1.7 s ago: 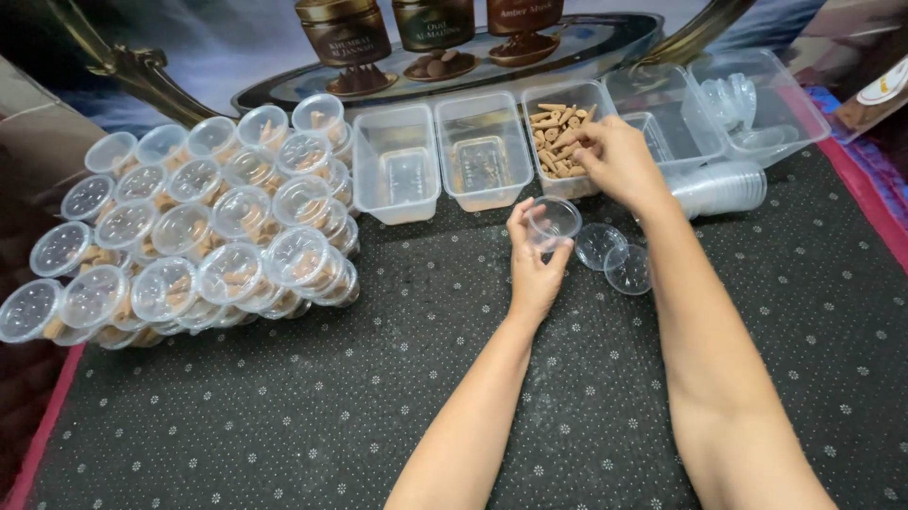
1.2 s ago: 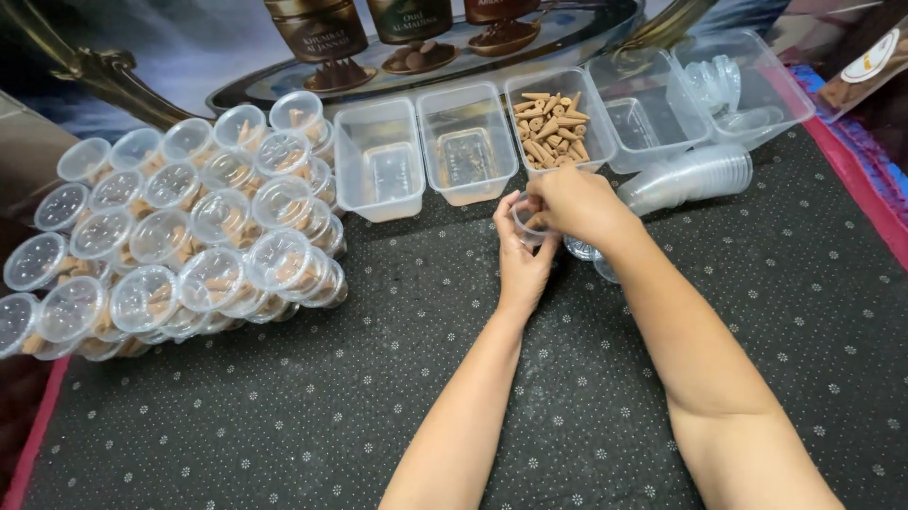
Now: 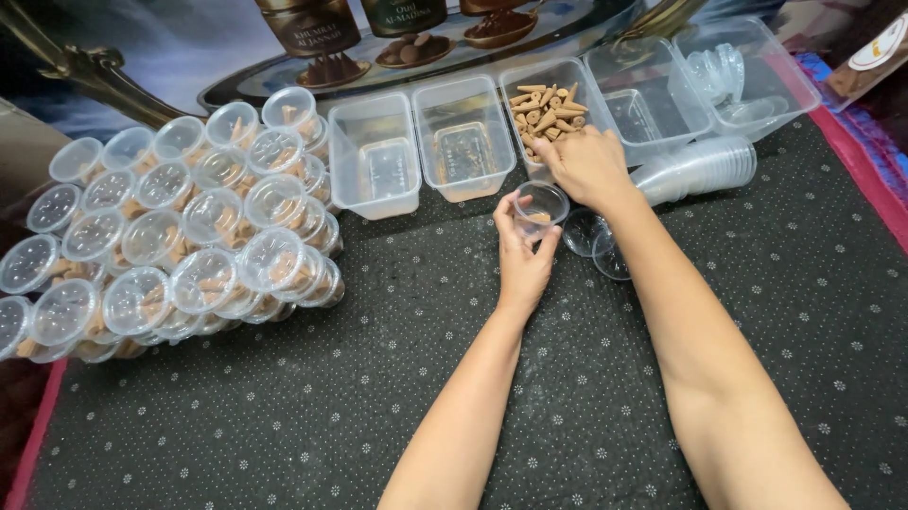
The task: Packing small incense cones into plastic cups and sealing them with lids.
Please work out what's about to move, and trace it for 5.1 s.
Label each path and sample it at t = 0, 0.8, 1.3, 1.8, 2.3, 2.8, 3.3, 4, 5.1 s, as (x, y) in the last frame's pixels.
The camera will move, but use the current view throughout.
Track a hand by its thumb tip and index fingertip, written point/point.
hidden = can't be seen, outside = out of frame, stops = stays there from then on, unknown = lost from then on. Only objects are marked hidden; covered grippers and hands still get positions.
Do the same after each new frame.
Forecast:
brown incense cone: hidden hidden hidden (539, 149) (527, 206) (533, 216) stops
right hand: (536, 143)/(553, 167) (530, 146)/(539, 163) (528, 144)/(547, 165) (545, 158)/(541, 153) (531, 216)/(527, 206) (539, 124)/(546, 139) (530, 144)/(543, 162) (535, 140)/(551, 163) (549, 157)/(546, 147)

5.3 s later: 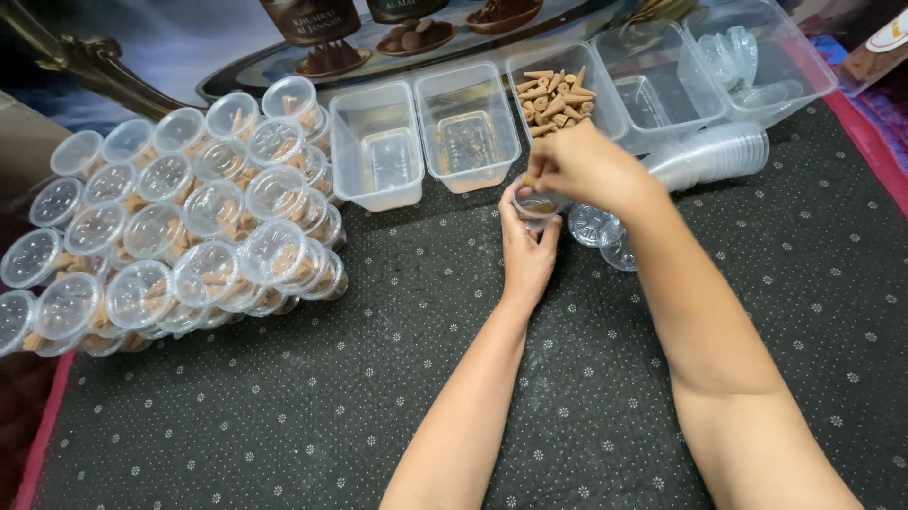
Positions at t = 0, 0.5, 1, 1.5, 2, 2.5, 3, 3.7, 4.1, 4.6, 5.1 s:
clear plastic cup: (536, 203) (534, 205) (539, 200) (540, 201) (540, 202) (540, 201) (540, 200) (531, 202) (519, 210) (535, 246) (533, 289)
brown incense cone: (529, 184) (532, 200) (535, 204) (535, 205) (535, 204) (534, 204) (534, 204) (530, 202) hidden hidden hidden
brown incense cone: hidden hidden hidden hidden hidden hidden hidden (526, 186) (528, 216) (531, 254) (533, 292)
left hand: (556, 218)/(518, 181) (558, 216)/(519, 182) (556, 220)/(519, 183) (558, 223)/(520, 185) (557, 223)/(520, 184) (556, 222)/(519, 184) (556, 221)/(519, 183) (554, 215)/(514, 182) (556, 219)/(516, 183) (565, 259)/(530, 216) (557, 310)/(517, 268)
right hand: (539, 190)/(538, 184) (538, 187)/(537, 184) (546, 125)/(555, 145) (531, 134)/(541, 144) (528, 125)/(544, 144) (525, 124)/(541, 148) (526, 126)/(553, 152) (534, 186)/(538, 176) (526, 206)/(524, 198) (543, 247)/(545, 241) (583, 250)/(577, 249)

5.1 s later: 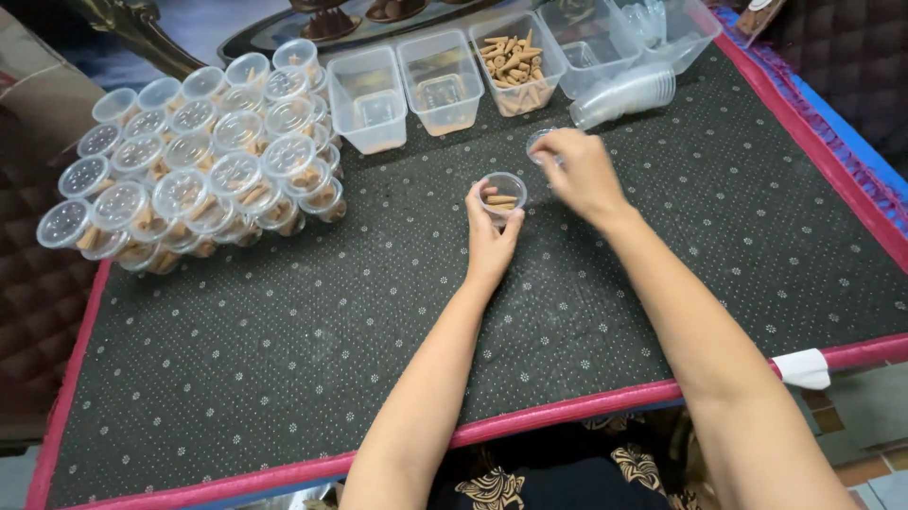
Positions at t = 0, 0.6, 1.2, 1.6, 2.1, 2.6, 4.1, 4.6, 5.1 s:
clear plastic cup: (501, 197) (504, 196) (515, 194) (515, 195) (526, 191) (516, 198) (521, 202) (514, 204) (493, 193)
clear round perforated lid: hidden (570, 152) (521, 184) (516, 188) (528, 186) (515, 194) (521, 198) (513, 201) (492, 188)
left hand: (521, 212)/(486, 181) (520, 214)/(490, 179) (529, 213)/(498, 171) (530, 215)/(499, 172) (531, 215)/(508, 171) (503, 199)/(501, 175) (513, 201)/(514, 176) (494, 198)/(502, 172) (486, 195)/(467, 179)
right hand: (536, 156)/(531, 154) (572, 161)/(570, 144) (520, 174)/(515, 161) (512, 174)/(509, 165) (526, 172)/(525, 162) (516, 171)/(514, 161) (522, 173)/(520, 165) (525, 175)/(517, 169) (510, 186)/(501, 159)

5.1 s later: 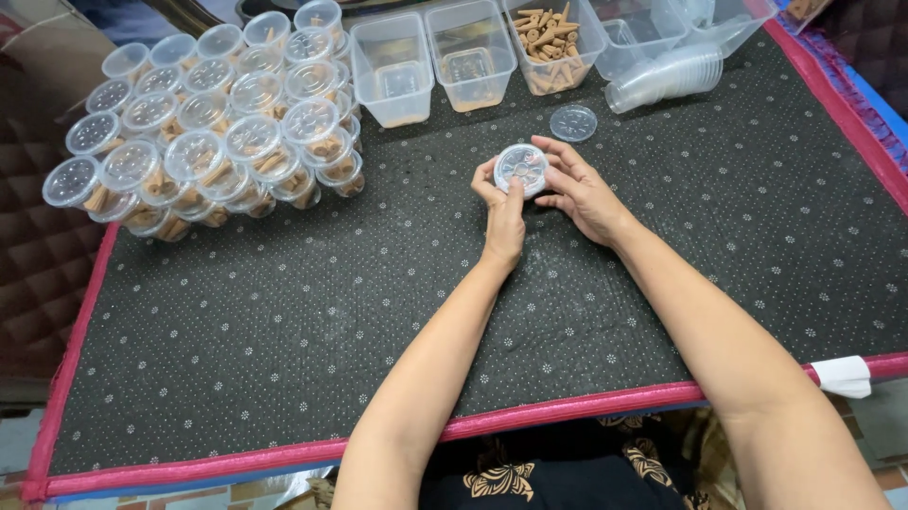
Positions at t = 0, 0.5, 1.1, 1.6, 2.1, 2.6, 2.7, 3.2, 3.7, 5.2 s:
clear plastic cup: (521, 176) (532, 176) (534, 183) (543, 190) (545, 193) (545, 197) (542, 208) (542, 211) (542, 209) (465, 209)
clear round perforated lid: (521, 170) (532, 171) (534, 179) (543, 186) (545, 189) (545, 192) (542, 202) (542, 205) (542, 203) (464, 205)
left hand: (513, 178)/(492, 160) (522, 181)/(502, 163) (509, 179)/(510, 165) (527, 185)/(518, 173) (531, 186)/(520, 174) (527, 186)/(523, 176) (520, 182)/(527, 177) (521, 181)/(527, 176) (519, 183)/(526, 176) (443, 205)/(431, 197)
right hand: (540, 169)/(531, 140) (551, 158)/(537, 141) (554, 160)/(546, 152) (550, 164)/(549, 157) (549, 164)/(548, 158) (547, 166)/(546, 165) (536, 172)/(536, 172) (535, 176)/(536, 175) (536, 175)/(538, 173) (493, 214)/(490, 197)

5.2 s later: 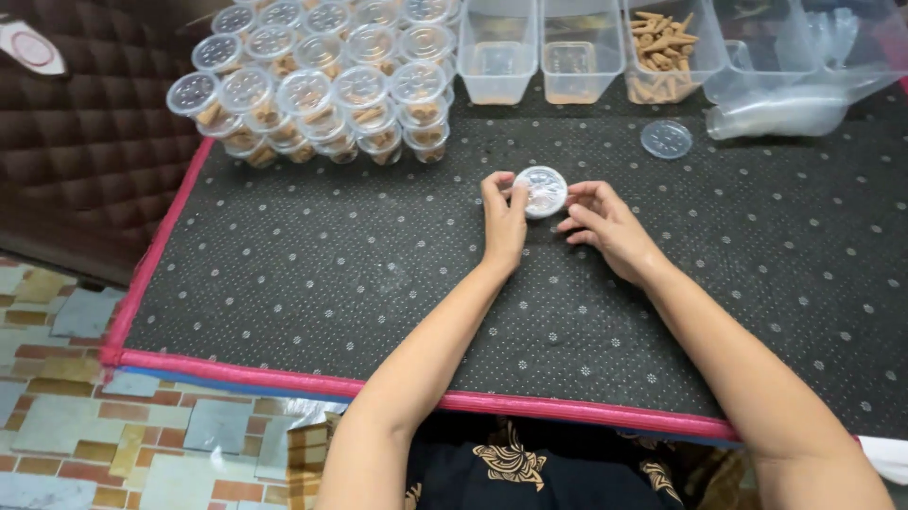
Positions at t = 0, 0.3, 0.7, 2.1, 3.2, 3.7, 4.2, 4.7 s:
clear plastic cup: (539, 195) (439, 189) (297, 196) (230, 181) stops
clear round perforated lid: (539, 191) (438, 185) (296, 189) (227, 175) stops
left hand: (519, 186)/(509, 176) (414, 181)/(412, 179) (271, 209)/(276, 198) (214, 212)/(210, 204) (315, 178)/(284, 163) (561, 214)/(579, 194) (725, 149)/(736, 99) (681, 139)/(717, 101)
right hand: (569, 206)/(569, 189) (463, 198)/(460, 183) (324, 191)/(316, 180) (262, 194)/(253, 180) (336, 205)/(323, 204) (724, 133)/(707, 120) (772, 122)/(764, 99) (761, 128)/(756, 101)

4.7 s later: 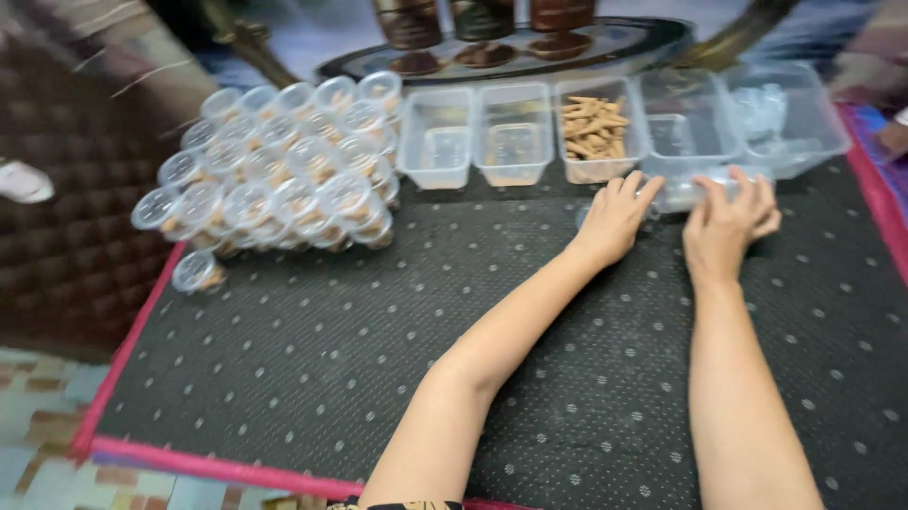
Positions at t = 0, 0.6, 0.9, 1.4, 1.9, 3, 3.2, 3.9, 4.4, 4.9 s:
clear plastic cup: (655, 195) (529, 219) (529, 221) (523, 219) (521, 213) (515, 217) (517, 216) (521, 209) (521, 211) (514, 208)
brown incense cone: hidden hidden hidden hidden (598, 111) (522, 214) stops
left hand: (631, 214)/(659, 180) (542, 228)/(518, 205) (544, 234)/(520, 207) (537, 234)/(515, 207) (536, 227)/(512, 198) (539, 231)/(510, 196) (538, 234)/(510, 194) (536, 229)/(509, 191) (536, 229)/(509, 191) (531, 224)/(501, 190)
right hand: (705, 207)/(696, 181) (651, 193)/(639, 175) (571, 134)/(575, 132) (584, 152)/(581, 130) (608, 120)/(595, 118) (530, 221)/(529, 217) (523, 216)/(525, 211) (570, 129)/(583, 163) (570, 131)/(581, 144) (587, 126)/(580, 121)

